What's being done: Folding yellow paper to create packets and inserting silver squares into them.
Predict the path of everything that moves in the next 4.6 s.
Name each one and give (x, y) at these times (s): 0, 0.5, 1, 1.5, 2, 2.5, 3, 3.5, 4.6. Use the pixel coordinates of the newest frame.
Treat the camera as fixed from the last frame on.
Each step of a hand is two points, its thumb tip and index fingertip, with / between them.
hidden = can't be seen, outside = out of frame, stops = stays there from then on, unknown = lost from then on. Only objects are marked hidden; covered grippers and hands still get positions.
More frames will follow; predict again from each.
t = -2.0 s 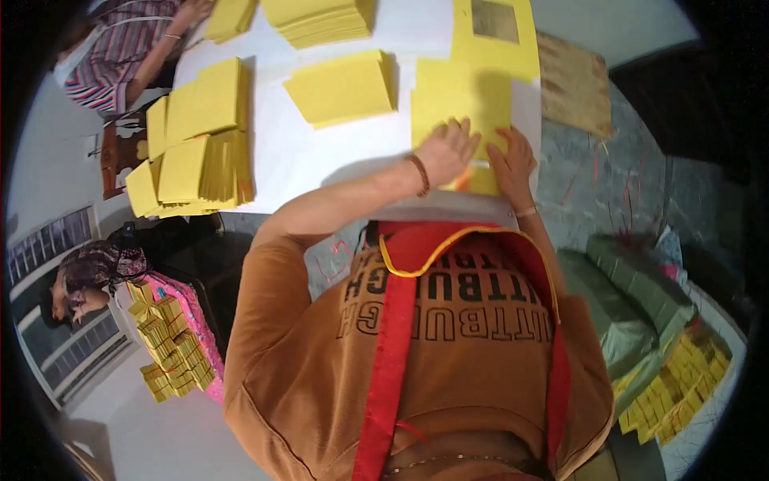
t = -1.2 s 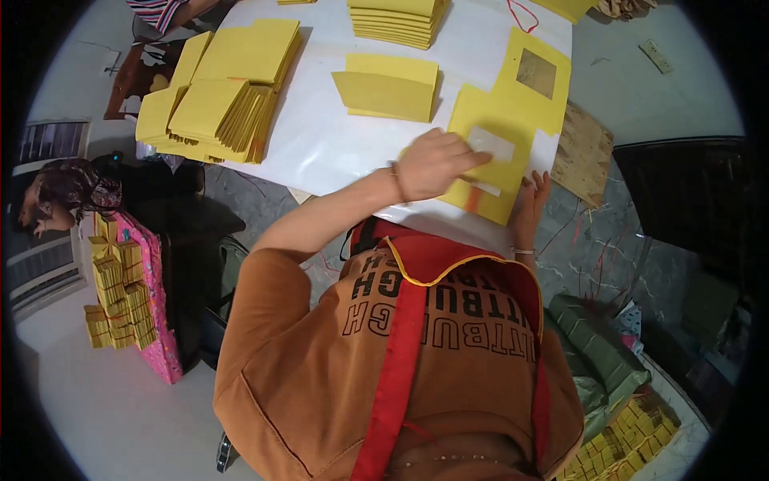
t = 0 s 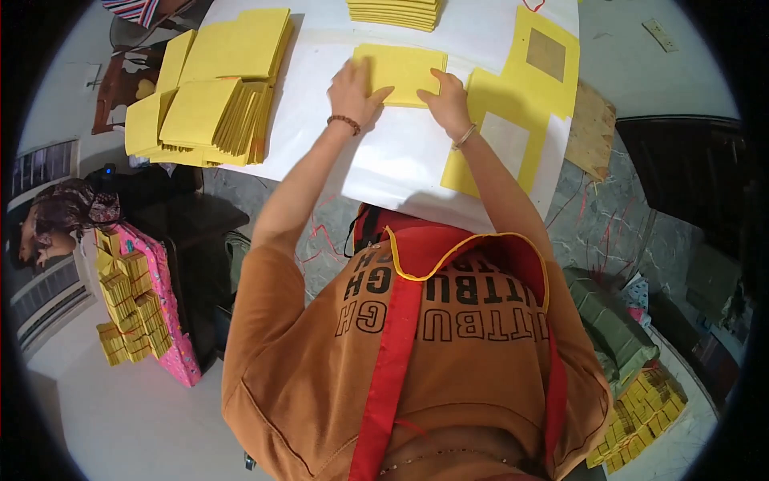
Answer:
small stack of folded yellow packets: (399, 76) (382, 78) (384, 84) (374, 28) outside outside outside outside outside
left hand: (387, 89)/(365, 58) (364, 86)/(350, 78) (364, 98)/(340, 58) (341, 42)/(325, 16) outside outside outside outside outside
right hand: (417, 89)/(428, 69) (407, 97)/(422, 71) (413, 95)/(427, 65) (410, 41)/(422, 22) outside outside outside outside (426, 17)/outside

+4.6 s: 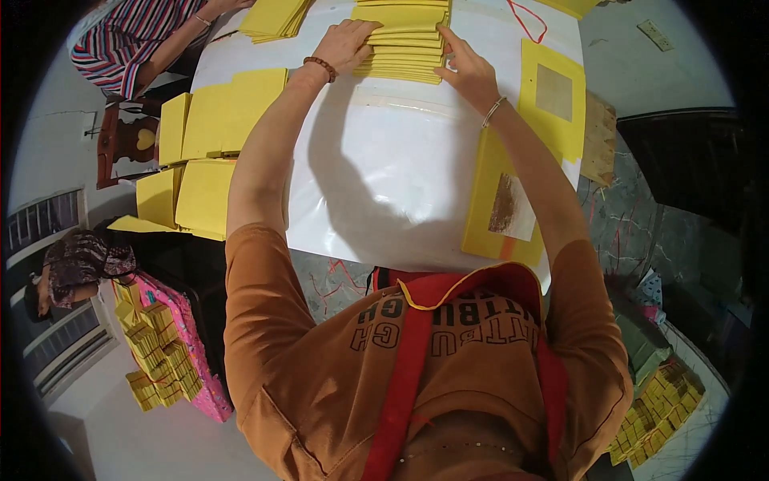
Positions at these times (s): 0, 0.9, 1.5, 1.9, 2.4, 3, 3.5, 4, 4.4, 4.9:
small stack of folded yellow packets: (400, 23) (400, 21) (400, 20) (398, 20) (396, 18) (395, 24) (394, 22) (396, 22) (369, 36) (384, 108)
left hand: (367, 45)/(378, 24) (385, 55)/(385, 22) (373, 50)/(381, 22) (368, 50)/(375, 21) (384, 59)/(392, 17) (390, 68)/(401, 23) (394, 60)/(393, 21) (384, 38)/(396, 19) (344, 60)/(360, 32) (383, 132)/(394, 107)
right hand: (438, 68)/(440, 31) (435, 51)/(441, 30) (446, 61)/(453, 42) (436, 73)/(443, 48) (435, 65)/(444, 50) (436, 75)/(444, 52) (431, 72)/(441, 51) (423, 78)/(445, 52) (426, 81)/(443, 55) (457, 89)/(463, 74)

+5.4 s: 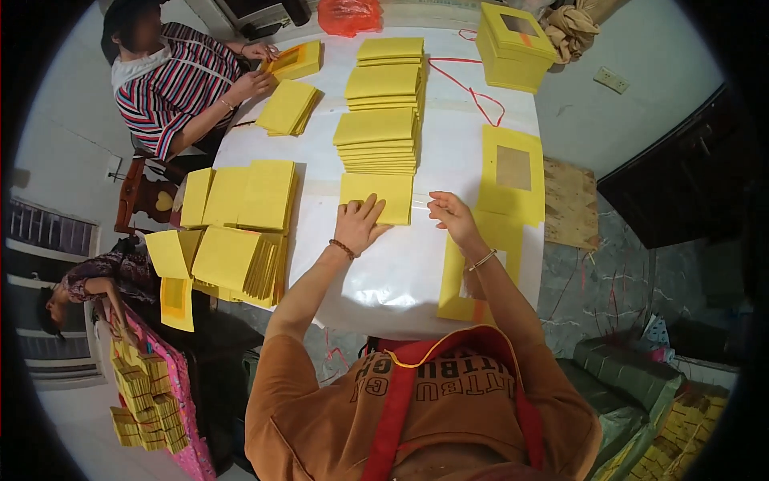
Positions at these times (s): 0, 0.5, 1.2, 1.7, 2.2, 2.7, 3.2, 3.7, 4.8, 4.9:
left hand: (385, 226)/(382, 203) (437, 248)/(442, 233) (455, 299)/(462, 280) (460, 303)/(458, 298) (460, 292)/(458, 290) (460, 290)/(458, 290) (459, 289)/(458, 290) (461, 285)/(458, 286) (467, 320)/(477, 295) (467, 319)/(475, 296)
right hand: (433, 207)/(431, 196) (534, 258)/(536, 245) (512, 291)/(517, 273) (516, 293)/(500, 293) (520, 288)/(501, 287) (495, 305)/(500, 283) (494, 308)/(500, 283) (490, 316)/(500, 284) (494, 307)/(498, 284) (495, 305)/(498, 285)

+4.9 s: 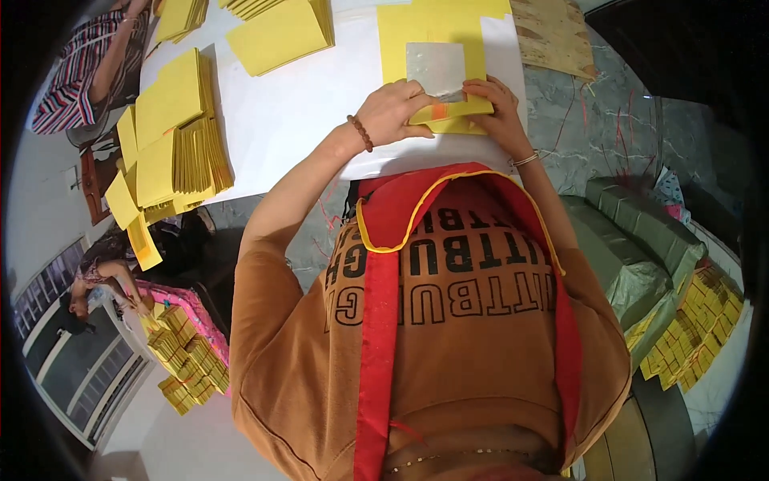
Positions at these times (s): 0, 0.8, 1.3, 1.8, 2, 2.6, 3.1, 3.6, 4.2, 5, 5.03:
yellow paper packet with silver square: (434, 69) (436, 66) (437, 67) (437, 66) (437, 63) (436, 109) (432, 76) (432, 76) (430, 75) (395, 81) (374, 80)
left hand: (431, 135)/(435, 105) (414, 104)/(437, 83) (420, 137)/(442, 111) (416, 110)/(417, 104) (419, 108)/(422, 87) (387, 126)/(404, 119) (392, 85)/(384, 81) (390, 84)/(391, 60) (448, 104)/(447, 67) (384, 100)/(402, 72) (362, 102)/(378, 72)
right hand: (468, 117)/(466, 91) (475, 126)/(469, 86) (481, 103)/(468, 88) (483, 100)/(472, 85) (477, 99)/(471, 85) (480, 137)/(468, 120) (469, 95)/(480, 75) (465, 93)/(471, 76) (472, 94)/(482, 77) (524, 86)/(507, 76) (522, 85)/(506, 77)

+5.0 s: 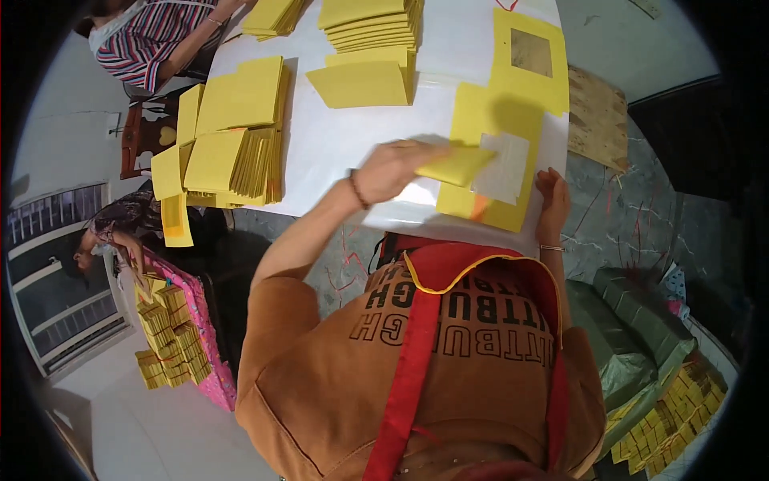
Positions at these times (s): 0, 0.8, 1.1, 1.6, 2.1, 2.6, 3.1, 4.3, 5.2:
yellow paper packet with silver square: (454, 164) (370, 79) (371, 80) (374, 78) (367, 114) stops
left hand: (427, 169)/(449, 148) (374, 98)/(388, 74) (390, 107)/(397, 84) (388, 105)/(393, 81) (460, 218)/(476, 188) (459, 201)/(477, 188) (457, 192)/(466, 166) (462, 202)/(469, 193) (462, 178)/(461, 177)
right hand: (561, 180)/(548, 168) (544, 179)/(540, 171) (542, 179)/(539, 172) (535, 178)/(538, 168) (524, 183)/(530, 170) (530, 181)/(531, 171) (508, 198)/(513, 186) (515, 193)/(518, 182) (510, 203)/(517, 181)

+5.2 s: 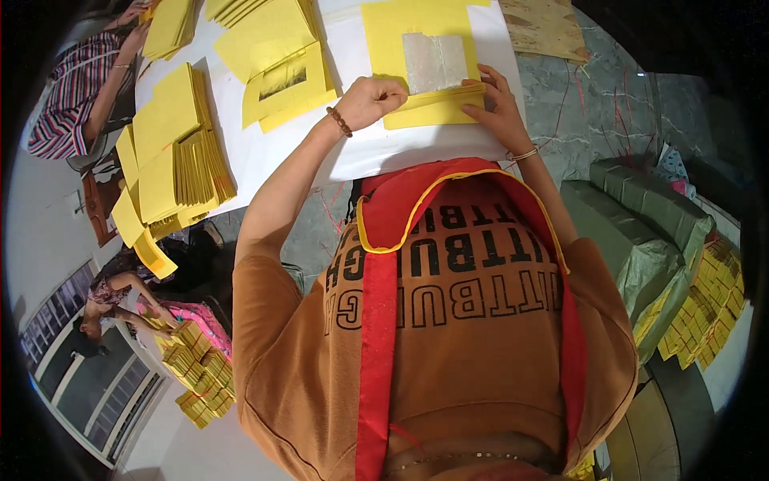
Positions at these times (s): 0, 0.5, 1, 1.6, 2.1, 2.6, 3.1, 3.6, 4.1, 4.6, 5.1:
single yellow sheet with silver square: hidden hidden hidden hidden hidden hidden (448, 101) (457, 95) (480, 66) (499, 21) (437, 57)
left hand: (402, 98)/(402, 98) (408, 108)/(417, 98) (415, 126)/(420, 108) (401, 98)/(402, 98) (397, 96)/(396, 95) (400, 113)/(400, 109) (404, 112)/(403, 107) (410, 101)/(419, 77) (399, 102)/(416, 80) (415, 120)/(423, 90) (404, 125)/(408, 104)
right hand: (466, 108)/(465, 84) (470, 94)/(466, 84) (471, 92)/(467, 85) (470, 107)/(476, 68) (473, 97)/(481, 62) (483, 65)/(470, 58) (486, 66)/(463, 56) (494, 63)/(464, 56) (500, 73)/(493, 59) (523, 56)/(519, 47) (469, 75)/(464, 61)

